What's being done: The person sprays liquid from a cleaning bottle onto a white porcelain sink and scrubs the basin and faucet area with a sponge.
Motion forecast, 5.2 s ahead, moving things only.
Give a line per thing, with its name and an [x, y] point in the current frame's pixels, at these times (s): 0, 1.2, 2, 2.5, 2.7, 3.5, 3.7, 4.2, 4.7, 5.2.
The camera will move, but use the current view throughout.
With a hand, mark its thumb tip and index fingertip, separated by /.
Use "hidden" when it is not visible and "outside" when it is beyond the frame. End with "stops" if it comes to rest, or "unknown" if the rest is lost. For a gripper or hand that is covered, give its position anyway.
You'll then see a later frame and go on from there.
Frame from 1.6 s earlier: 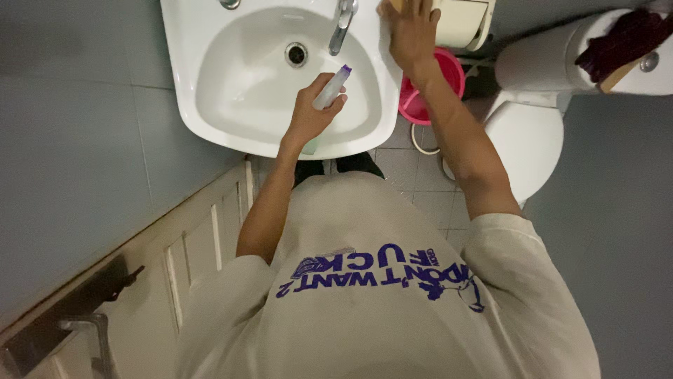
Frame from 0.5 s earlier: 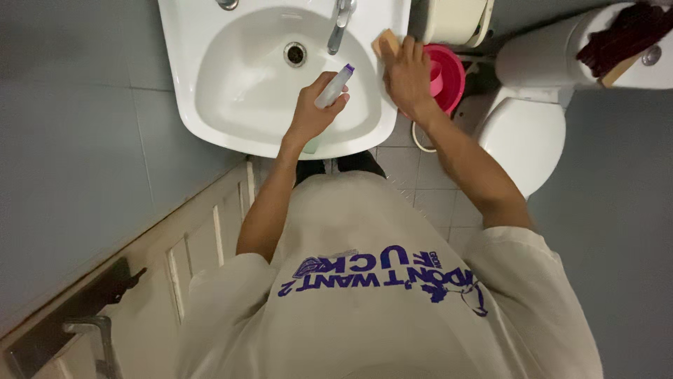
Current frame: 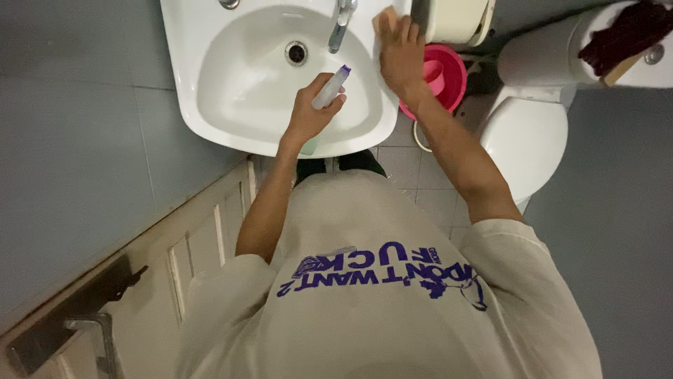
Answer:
wooden scrub brush: [390, 28] [380, 15] [372, 10] [380, 22] [370, 30] [376, 48] [393, 45] [389, 57] [393, 7] [392, 41]
right hand: [390, 45]/[388, 15] [367, 25]/outside [354, 29]/outside [371, 39]/[387, 2] [361, 49]/[367, 12] [371, 67]/[366, 32] [389, 62]/[386, 29] [381, 84]/[383, 47] [389, 28]/outside [389, 53]/[393, 20]

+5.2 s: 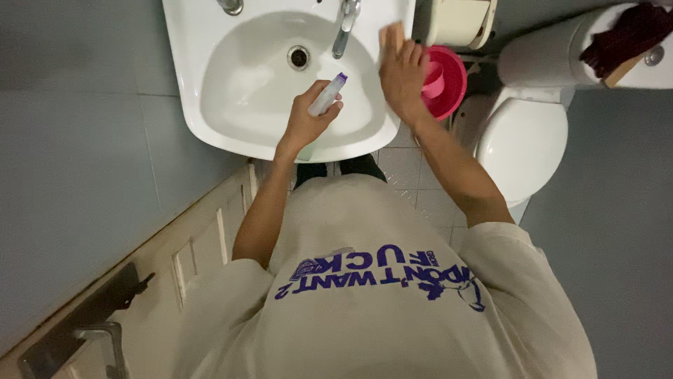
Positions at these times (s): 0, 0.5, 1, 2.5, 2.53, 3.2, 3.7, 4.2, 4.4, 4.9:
wooden scrub brush: [394, 44] [403, 42] [407, 22] [395, 70] [393, 72] [387, 26] [375, 16] [386, 15] [375, 11] [371, 22]
right hand: [391, 57]/[395, 24] [390, 56]/[410, 24] [396, 35]/outside [392, 88]/[392, 55] [391, 92]/[391, 59] [380, 37]/[394, 6] [364, 31]/outside [375, 29]/outside [360, 26]/outside [355, 51]/outside

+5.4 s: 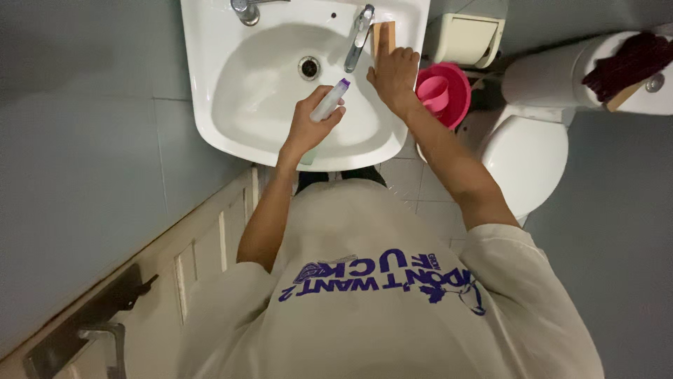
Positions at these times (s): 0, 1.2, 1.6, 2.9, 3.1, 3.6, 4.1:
spray bottle with purple nozzle: [325, 106] [325, 119] [325, 119] [315, 120] [312, 120] [292, 120] [289, 119]
wooden scrub brush: [384, 44] [409, 51] [415, 33] [407, 78] [406, 94] [385, 117] [379, 122]
left hand: [342, 109]/[340, 96] [343, 121]/[343, 108] [345, 122]/[342, 109] [329, 120]/[325, 102] [329, 118]/[327, 98] [310, 119]/[319, 107] [306, 121]/[314, 105]
right hand: [373, 70]/[390, 25] [413, 73]/[407, 41] [415, 54]/[412, 21] [404, 89]/[421, 72] [408, 102]/[393, 109] [393, 127]/[383, 120] [381, 134]/[378, 125]

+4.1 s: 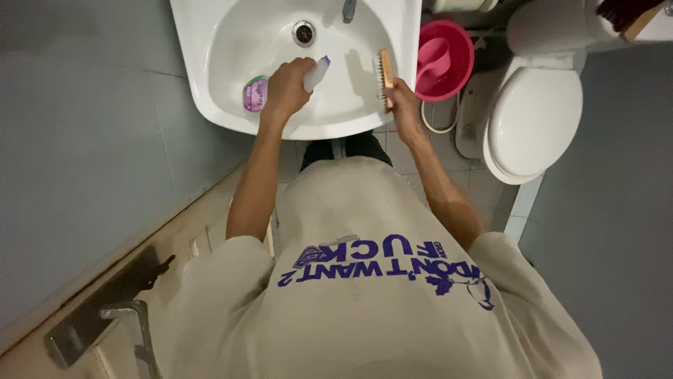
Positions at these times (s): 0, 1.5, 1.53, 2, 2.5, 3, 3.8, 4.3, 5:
spray bottle with purple nozzle: [289, 84] [277, 76] [278, 76] [269, 84] [260, 81] [264, 79] [269, 83] [263, 86] [266, 76]
wooden scrub brush: [384, 78] [355, 62] [356, 61] [347, 46] [334, 63] [328, 59] [329, 72] [333, 53] [334, 49]
left hand: [308, 85]/[314, 66] [293, 62]/[282, 41] [292, 62]/[281, 42] [286, 71]/[275, 49] [278, 66]/[266, 44] [279, 66]/[269, 46] [286, 71]/[274, 50] [280, 74]/[269, 54] [288, 63]/[266, 45]
right hand: [387, 90]/[383, 82] [356, 79]/[349, 54] [355, 77]/[349, 52] [350, 68]/[347, 38] [340, 76]/[330, 56] [338, 73]/[325, 52] [341, 85]/[327, 67] [346, 68]/[332, 48] [346, 62]/[333, 42]

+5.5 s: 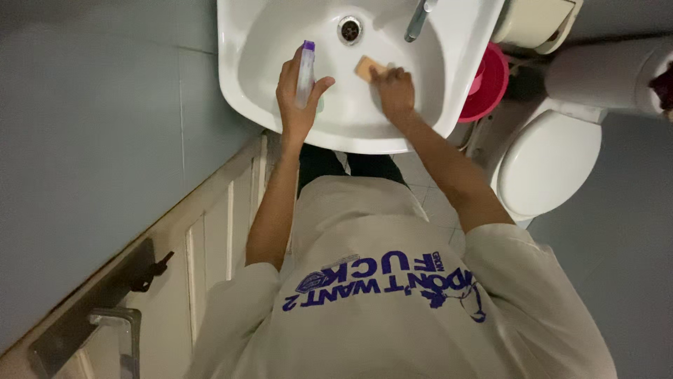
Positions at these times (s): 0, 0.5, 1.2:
wooden scrub brush: [373, 73] [363, 90] [366, 92]
right hand: [390, 89]/[376, 68] [377, 105]/[363, 86] [381, 110]/[366, 89]

